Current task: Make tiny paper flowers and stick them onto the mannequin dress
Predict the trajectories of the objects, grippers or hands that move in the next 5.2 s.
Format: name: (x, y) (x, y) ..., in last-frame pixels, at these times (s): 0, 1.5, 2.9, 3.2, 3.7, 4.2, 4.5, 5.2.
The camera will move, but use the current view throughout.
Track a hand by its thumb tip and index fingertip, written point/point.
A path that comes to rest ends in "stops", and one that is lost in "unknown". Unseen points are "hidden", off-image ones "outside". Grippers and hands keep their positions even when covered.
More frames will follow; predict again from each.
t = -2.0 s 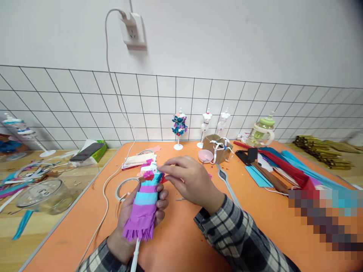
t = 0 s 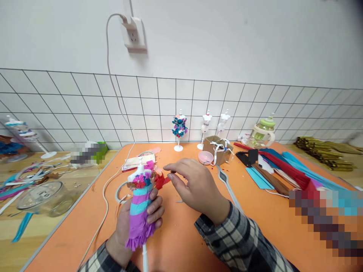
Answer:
mini mannequin in purple and blue paper dress: (140, 210) (143, 215) (146, 211) (144, 211) (144, 206) (148, 199) (155, 204) (153, 211)
magenta paper flower: hidden hidden (155, 181) (155, 184) (166, 174) (184, 185) (184, 187) (184, 192)
left hand: (148, 200)/(147, 200) (152, 200)/(150, 214) (156, 199)/(153, 206) (153, 199)/(149, 209) (147, 195)/(147, 205) (147, 192)/(156, 194) (152, 191)/(162, 198) (153, 194)/(163, 207)
right hand: (171, 173)/(163, 170) (151, 192)/(159, 156) (158, 182)/(150, 177) (158, 183)/(154, 188) (167, 175)/(166, 172) (188, 178)/(182, 177) (170, 174)/(159, 164) (164, 189)/(167, 190)

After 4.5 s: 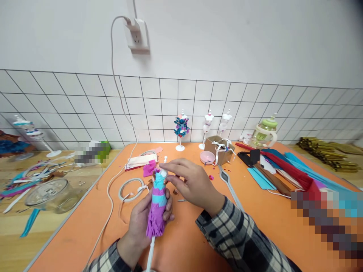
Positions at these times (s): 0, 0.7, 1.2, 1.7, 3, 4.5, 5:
mini mannequin in purple and blue paper dress: (158, 202) (156, 208) (147, 202) (143, 199) (160, 199) (158, 201) (154, 198)
magenta paper flower: (186, 186) (186, 191) (186, 195) stops
purple and blue paper flower: hidden (191, 184) (191, 184) (191, 185) (166, 181) (160, 181) (155, 175)
left hand: (155, 190)/(165, 196) (156, 192)/(166, 205) (148, 191)/(153, 198) (144, 191)/(150, 195) (156, 189)/(168, 192) (155, 191)/(164, 201) (150, 187)/(163, 186)
right hand: (172, 172)/(162, 163) (167, 188)/(170, 189) (182, 171)/(182, 169) (189, 181)/(187, 178) (166, 185)/(171, 174) (165, 185)/(155, 184) (172, 176)/(163, 168)

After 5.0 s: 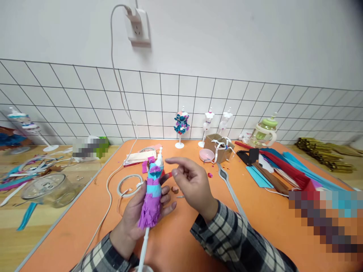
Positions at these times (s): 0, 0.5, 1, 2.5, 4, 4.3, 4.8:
mini mannequin in purple and blue paper dress: (153, 194) (154, 192) (159, 190) (163, 189) (163, 190) (154, 182) (154, 179)
magenta paper flower: (185, 191) (185, 191) (184, 190) (168, 170) (166, 171) (153, 161) (146, 163)
purple and blue paper flower: (154, 171) (146, 167) hidden hidden hidden hidden hidden
brown and pink paper flower: hidden hidden hidden hidden (165, 246) (159, 243) (169, 218)
left hand: (149, 183)/(162, 182) (155, 183)/(164, 184) (160, 190)/(166, 185) (160, 187)/(168, 181) (157, 185)/(169, 188) (145, 179)/(160, 177) (153, 182)/(155, 178)
right hand: (171, 172)/(163, 164) (172, 170)/(172, 162) (186, 191)/(182, 188) (167, 173)/(181, 166) (165, 174)/(166, 165) (185, 162)/(186, 153) (197, 176)/(200, 172)

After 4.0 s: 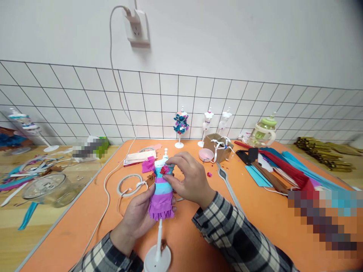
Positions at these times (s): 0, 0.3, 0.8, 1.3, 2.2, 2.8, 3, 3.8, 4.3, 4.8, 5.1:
mini mannequin in purple and blue paper dress: (163, 190) (153, 182) (154, 178) (155, 181) (157, 183) (155, 182) (150, 180) (148, 178) (158, 183) (161, 186) (162, 188)
magenta paper flower: (165, 171) (153, 161) (146, 163) (153, 163) (155, 165) (151, 164) (139, 164) (137, 164) (149, 168) (152, 171) (152, 172)
brown and pink paper flower: (175, 189) (175, 189) (175, 189) (175, 189) (174, 187) (178, 182) (184, 180) stops
brown and pink paper flower: (164, 244) (158, 241) (168, 217) (164, 227) (164, 227) (163, 225) (168, 217) (170, 199) (162, 173) stops
left hand: (156, 185)/(168, 187) (144, 178)/(159, 177) (152, 181)/(155, 177) (157, 183)/(158, 176) (159, 185)/(159, 177) (154, 184)/(157, 179) (147, 181)/(152, 176) (145, 181)/(149, 177) (156, 185)/(159, 172) (159, 189)/(163, 174) (160, 191)/(165, 178)
right hand: (164, 174)/(165, 165) (184, 161)/(185, 153) (197, 176)/(199, 172) (198, 176)/(200, 171) (173, 189)/(171, 185) (182, 182)/(178, 182) (184, 179)/(179, 177) (173, 194)/(167, 192) (165, 173)/(162, 169) (165, 173)/(164, 171) (162, 173)/(173, 168)

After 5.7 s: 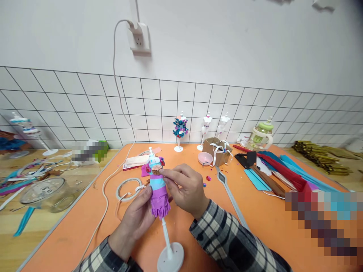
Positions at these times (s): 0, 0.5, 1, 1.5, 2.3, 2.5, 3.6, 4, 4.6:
mini mannequin in purple and blue paper dress: (158, 187) (134, 176) (137, 168) (137, 172) (151, 177) (153, 178) (155, 182) (162, 187) (161, 189)
brown and pink paper flower: (156, 171) (124, 163) hidden hidden hidden hidden hidden hidden hidden
blue and magenta paper flower: (198, 181) (198, 181) (198, 181) (198, 181) hidden hidden (196, 182) (167, 184) (160, 184)
left hand: (152, 187)/(156, 187) (126, 178)/(137, 174) (128, 173)/(136, 168) (132, 173)/(134, 168) (145, 180)/(149, 181) (147, 183)/(153, 177) (151, 185)/(156, 178) (159, 194)/(163, 178) (159, 196)/(159, 183)
right hand: (166, 177)/(157, 171) (152, 201)/(158, 217) (152, 208)/(151, 210) (157, 206)/(158, 206) (183, 174)/(184, 173) (185, 171)/(186, 174) (197, 182)/(198, 181) (160, 185)/(172, 172) (161, 181)/(179, 171)

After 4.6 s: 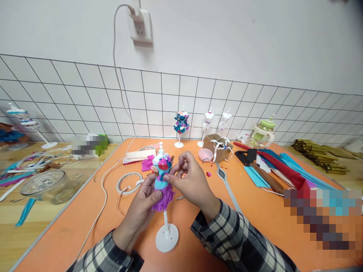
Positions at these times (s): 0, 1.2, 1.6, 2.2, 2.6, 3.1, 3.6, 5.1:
mini mannequin in purple and blue paper dress: (162, 184) (155, 175) (154, 174) (153, 170) (156, 173) (156, 173) (151, 170) (161, 177)
small brown paper flower: (184, 171) (184, 171) (184, 171) (184, 171) (184, 171) (184, 171) (184, 171) (165, 173)
blue and purple paper flower: (204, 180) (204, 180) (204, 180) (202, 177) (183, 161) (168, 171) (189, 174) hidden
left hand: (160, 190)/(160, 177) (146, 175)/(158, 175) (157, 181)/(159, 176) (152, 175)/(158, 172) (154, 175)/(159, 173) (155, 176)/(160, 174) (150, 174)/(155, 171) (159, 180)/(163, 174)
right hand: (162, 176)/(180, 166) (188, 156)/(185, 149) (205, 172)/(207, 169) (200, 174)/(202, 171) (182, 160)/(184, 162) (165, 168)/(169, 171) (197, 172)/(192, 173) (160, 177)/(171, 173)

